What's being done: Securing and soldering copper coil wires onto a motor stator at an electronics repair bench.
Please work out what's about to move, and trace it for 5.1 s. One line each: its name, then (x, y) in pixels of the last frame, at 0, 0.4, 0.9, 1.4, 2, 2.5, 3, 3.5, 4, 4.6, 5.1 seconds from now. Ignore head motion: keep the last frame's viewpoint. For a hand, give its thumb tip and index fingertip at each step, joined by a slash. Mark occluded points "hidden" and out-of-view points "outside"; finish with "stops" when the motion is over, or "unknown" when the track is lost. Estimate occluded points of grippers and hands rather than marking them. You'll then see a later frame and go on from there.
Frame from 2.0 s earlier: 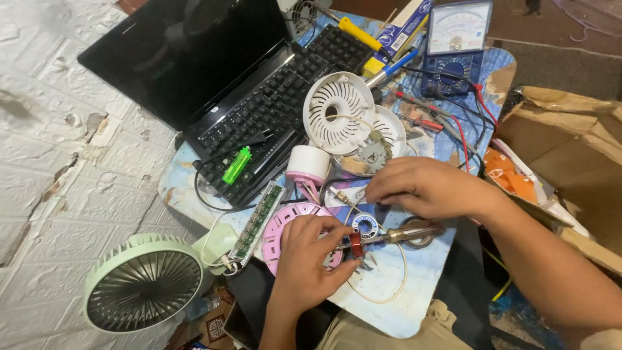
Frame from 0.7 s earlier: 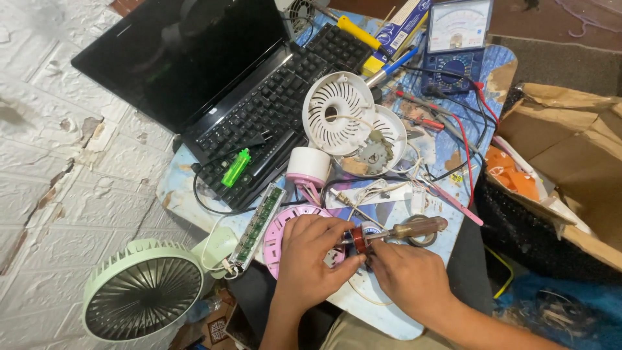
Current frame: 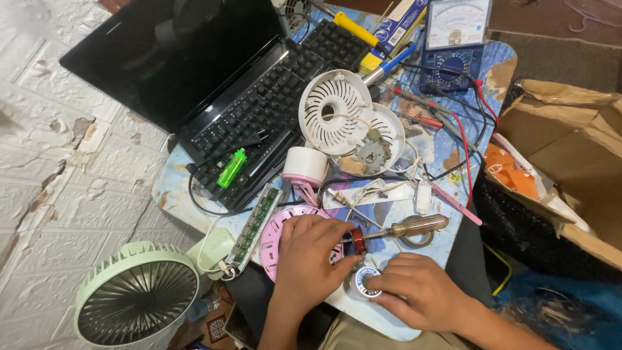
small white wire spool with blue label: (366, 283) (366, 283) (366, 284) (368, 289) (368, 289) (400, 232) (400, 229) (403, 216) (392, 210) stops
left hand: (362, 256)/(353, 227) (359, 254)/(352, 226) (360, 259)/(355, 222) (355, 256)/(350, 222) (347, 273)/(328, 228) (353, 252)/(346, 228) (344, 261)/(329, 228) (339, 265)/(316, 229) (346, 269)/(319, 231) (336, 265)/(319, 230) (345, 273)/(322, 230)
right hand: (372, 296)/(366, 289) (371, 295)/(368, 290) (373, 297)/(368, 290) (377, 301)/(370, 296) (381, 302)/(374, 292) (406, 245)/(406, 235) (404, 242)/(403, 230) (411, 228)/(405, 222) (392, 239)/(401, 211) (393, 239)/(404, 216) (391, 243)/(402, 218)

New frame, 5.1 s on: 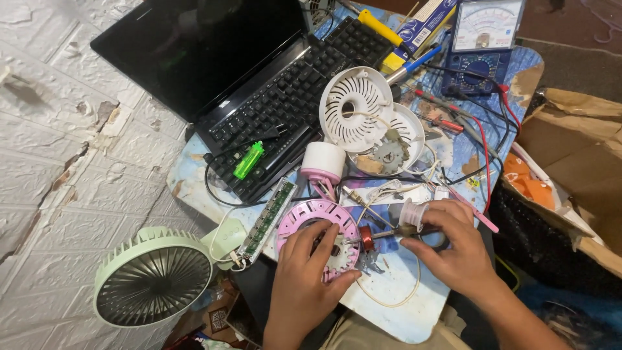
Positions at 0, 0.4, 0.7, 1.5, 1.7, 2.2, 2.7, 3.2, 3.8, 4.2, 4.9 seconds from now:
small white wire spool with blue label: (412, 214) (411, 214) (418, 220) (433, 229) (430, 231) (407, 208) (375, 188) (336, 165) (324, 153) (329, 163) (324, 166)
red copper wire coil: (366, 238) (365, 238) (369, 240) (379, 240) stops
left hand: (358, 272)/(337, 228) (368, 262)/(354, 218) (375, 255)/(370, 217) (387, 264)/(371, 216) (384, 261)/(369, 219) (410, 238)/(396, 187) (375, 208)/(366, 169) (331, 184)/(324, 144) (316, 169)/(309, 135) (326, 177)/(322, 147) (317, 179)/(316, 152)
right hand: (404, 245)/(417, 221) (407, 241)/(416, 217) (409, 247)/(424, 228) (420, 247)/(426, 227) (429, 244)/(433, 234) (412, 223)/(403, 210) (413, 232)/(420, 189) (478, 165)/(475, 156) (374, 212)/(359, 208) (418, 213)/(404, 202) (474, 181)/(468, 169)

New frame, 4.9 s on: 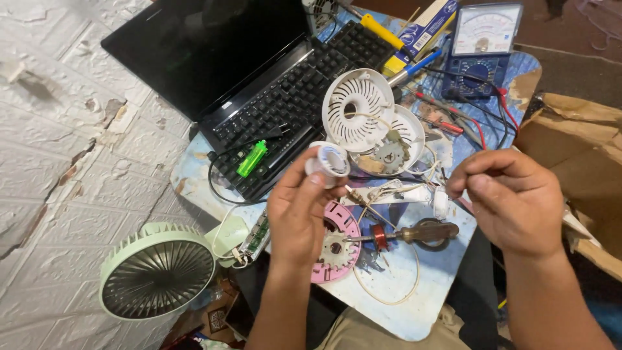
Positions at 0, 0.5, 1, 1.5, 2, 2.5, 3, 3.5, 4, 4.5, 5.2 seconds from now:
small white wire spool with blue label: (328, 164) (264, 152) (268, 156) (368, 175) (351, 173) (333, 189) (354, 215) (360, 220) (353, 197) (393, 227) (382, 225)
left hand: (321, 177)/(320, 151) (255, 162)/(260, 138) (257, 169)/(261, 141) (362, 185)/(361, 155) (343, 186)/(341, 159) (336, 203)/(334, 166) (360, 225)/(360, 192) (360, 230)/(362, 194) (366, 221)/(344, 174) (402, 254)/(394, 207) (393, 252)/(380, 207)
right hand: (475, 181)/(469, 170) (513, 221)/(482, 177) (518, 150)/(501, 139) (371, 223)/(363, 144) (379, 203)/(369, 196) (412, 183)/(402, 181) (432, 165)/(424, 161) (404, 191)/(396, 184) (384, 230)/(377, 222) (414, 221)/(406, 217) (408, 244)/(398, 240)

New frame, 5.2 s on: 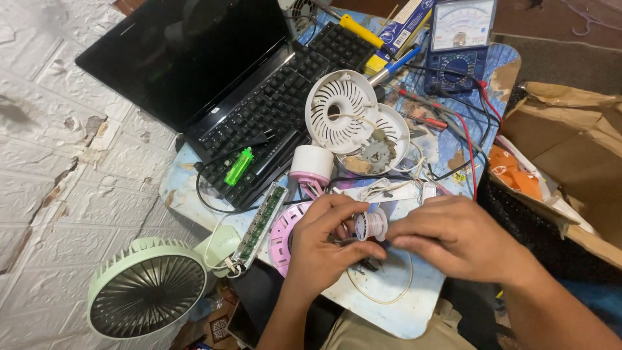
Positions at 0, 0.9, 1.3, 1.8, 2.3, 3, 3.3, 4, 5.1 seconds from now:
small white wire spool with blue label: (370, 226) (378, 249) (355, 222) (353, 213) (362, 232) (328, 204) (331, 191) (336, 230) (331, 192)
left hand: (383, 252)/(368, 208) (386, 284)/(379, 232) (368, 253)/(351, 206) (370, 246)/(346, 199) (374, 259)/(364, 210) (345, 235)/(316, 183) (352, 214)/(317, 175) (350, 245)/(339, 209) (343, 219)/(316, 171)
right hand: (396, 243)/(387, 240) (389, 222)/(379, 217) (378, 255)/(369, 253) (379, 249)/(368, 248) (382, 222)/(374, 222) (348, 228)/(354, 229) (352, 221)/(348, 225) (351, 224)/(344, 222) (360, 227)/(358, 238)

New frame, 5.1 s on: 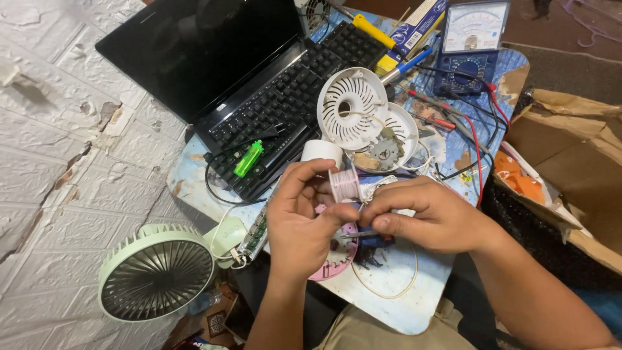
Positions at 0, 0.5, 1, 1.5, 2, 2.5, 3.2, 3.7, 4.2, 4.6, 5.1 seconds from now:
small white wire spool with blue label: (344, 185) (343, 183) (328, 178) (323, 170) (323, 170) (324, 170) (326, 172) stops
red copper wire coil: (386, 237) (386, 237) (386, 237) (387, 230) (386, 228) (384, 225) (383, 223) (384, 223) (382, 223) (384, 227) (386, 229)
left hand: (355, 211)/(329, 164) (366, 204)/(328, 165) (326, 199)/(312, 161) (311, 196)/(310, 155) (312, 196)/(311, 155) (314, 194)/(313, 156) (315, 195)/(313, 156) (317, 196)/(315, 157) (315, 196)/(314, 157) (315, 196)/(315, 156) (320, 196)/(318, 156)
right hand: (372, 220)/(369, 231) (371, 220)/(358, 220) (369, 215)/(360, 218) (391, 248)/(390, 223) (392, 247)/(390, 241) (394, 243)/(393, 237) (388, 248)/(388, 233) (387, 258)/(388, 230) (384, 249)/(383, 237) (384, 250)/(383, 239) (393, 247)/(382, 217)

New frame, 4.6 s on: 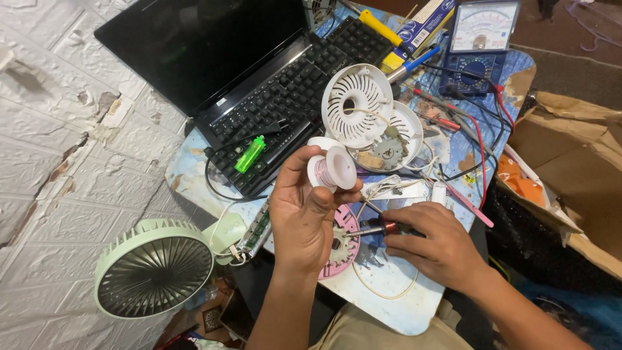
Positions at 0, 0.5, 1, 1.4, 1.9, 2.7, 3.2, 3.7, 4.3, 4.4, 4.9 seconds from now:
right hand: (386, 249)/(385, 239) (395, 247)/(385, 217) (383, 245)/(378, 211) (381, 246)/(380, 211) (377, 255)/(375, 210) (383, 245)/(377, 210) (381, 243)/(381, 211) (388, 250)/(373, 210) (386, 246)/(371, 210) (386, 249)/(371, 210) (379, 255)/(370, 217)

